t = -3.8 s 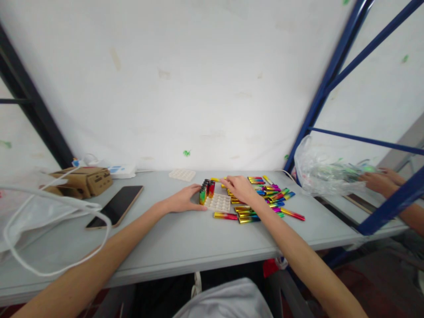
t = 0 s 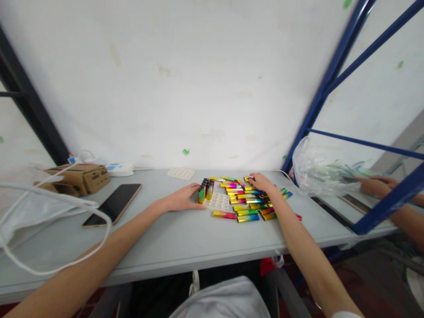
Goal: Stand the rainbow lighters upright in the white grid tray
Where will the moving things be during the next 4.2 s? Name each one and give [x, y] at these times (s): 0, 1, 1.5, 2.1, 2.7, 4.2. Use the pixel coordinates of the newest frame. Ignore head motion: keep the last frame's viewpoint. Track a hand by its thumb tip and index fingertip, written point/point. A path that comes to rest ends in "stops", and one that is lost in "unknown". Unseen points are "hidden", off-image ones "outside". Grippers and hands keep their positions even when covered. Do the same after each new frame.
red and gold lighter: [251, 179] [244, 175] [237, 176] [226, 184] [209, 194] [209, 193]
right hand: [248, 180]/[248, 177] [243, 165]/[242, 172] [229, 173]/[233, 183] [217, 182]/[223, 189] [206, 195]/[212, 195] [228, 173]/[228, 170]

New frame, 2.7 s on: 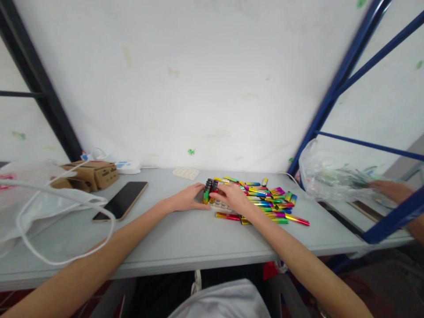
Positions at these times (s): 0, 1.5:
right hand: [210, 196]/[216, 196] [232, 174]/[232, 171]

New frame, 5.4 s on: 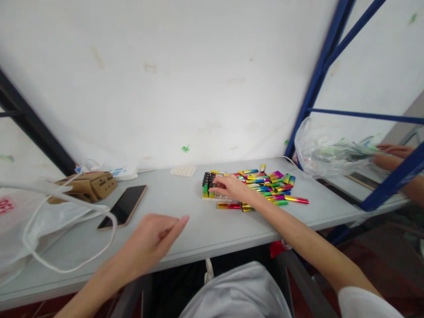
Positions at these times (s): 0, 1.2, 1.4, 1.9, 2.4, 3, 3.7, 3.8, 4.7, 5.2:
magenta and gold lighter: hidden [230, 175] [231, 175] [231, 166] [232, 169] [220, 178] [217, 180] stops
red and gold lighter: [229, 206] [229, 206] [229, 206] [229, 206] [229, 206] [229, 206] [229, 206] [229, 206] [224, 187] [227, 171]
right hand: [209, 191]/[215, 190] [232, 179]/[230, 179] [232, 177]/[231, 176] [229, 158]/[229, 163] [224, 166]/[232, 175] [216, 174]/[222, 180] [214, 181]/[217, 183] [213, 183]/[217, 184] [227, 189]/[226, 186] [224, 159]/[221, 165]

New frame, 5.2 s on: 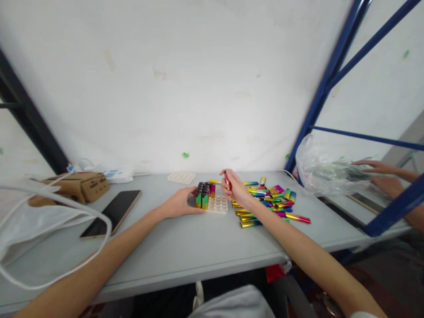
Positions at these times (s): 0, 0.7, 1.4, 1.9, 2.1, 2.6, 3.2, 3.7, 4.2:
red and gold lighter: [227, 182] [225, 186] [215, 190] stops
right hand: [225, 170]/[221, 176] [218, 181]/[221, 191] [211, 194]/[213, 194] [211, 194]/[215, 194] [211, 197]/[217, 197] [247, 177]/[245, 174] [232, 183]/[231, 184] [232, 171]/[231, 179] [226, 178]/[233, 187]

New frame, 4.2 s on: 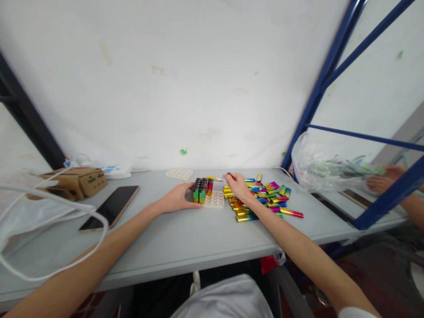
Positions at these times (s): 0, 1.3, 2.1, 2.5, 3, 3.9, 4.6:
red and gold lighter: [231, 178] [210, 190] stops
gold lighter: [215, 178] [215, 178] [215, 178] [219, 180] [224, 180] [222, 179] [218, 188]
right hand: [223, 174]/[231, 183] [207, 193]/[212, 193] [219, 185]/[217, 182] [222, 183]/[219, 179] [221, 171]/[218, 168] [217, 176]/[224, 187] [214, 180]/[218, 187]

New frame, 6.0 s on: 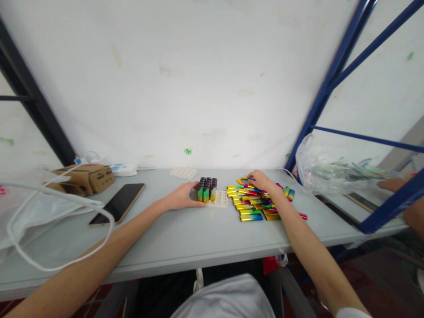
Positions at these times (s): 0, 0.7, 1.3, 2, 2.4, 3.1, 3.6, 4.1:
blue and gold lighter: [248, 179] [234, 177] [234, 179] [221, 189] [221, 190] [213, 193] stops
right hand: [248, 180]/[246, 180] [233, 168]/[229, 176] [231, 172]/[235, 184] [218, 184]/[220, 184] [213, 195]/[217, 189] [210, 201]/[209, 188] [241, 180]/[240, 180] [239, 176]/[240, 176]

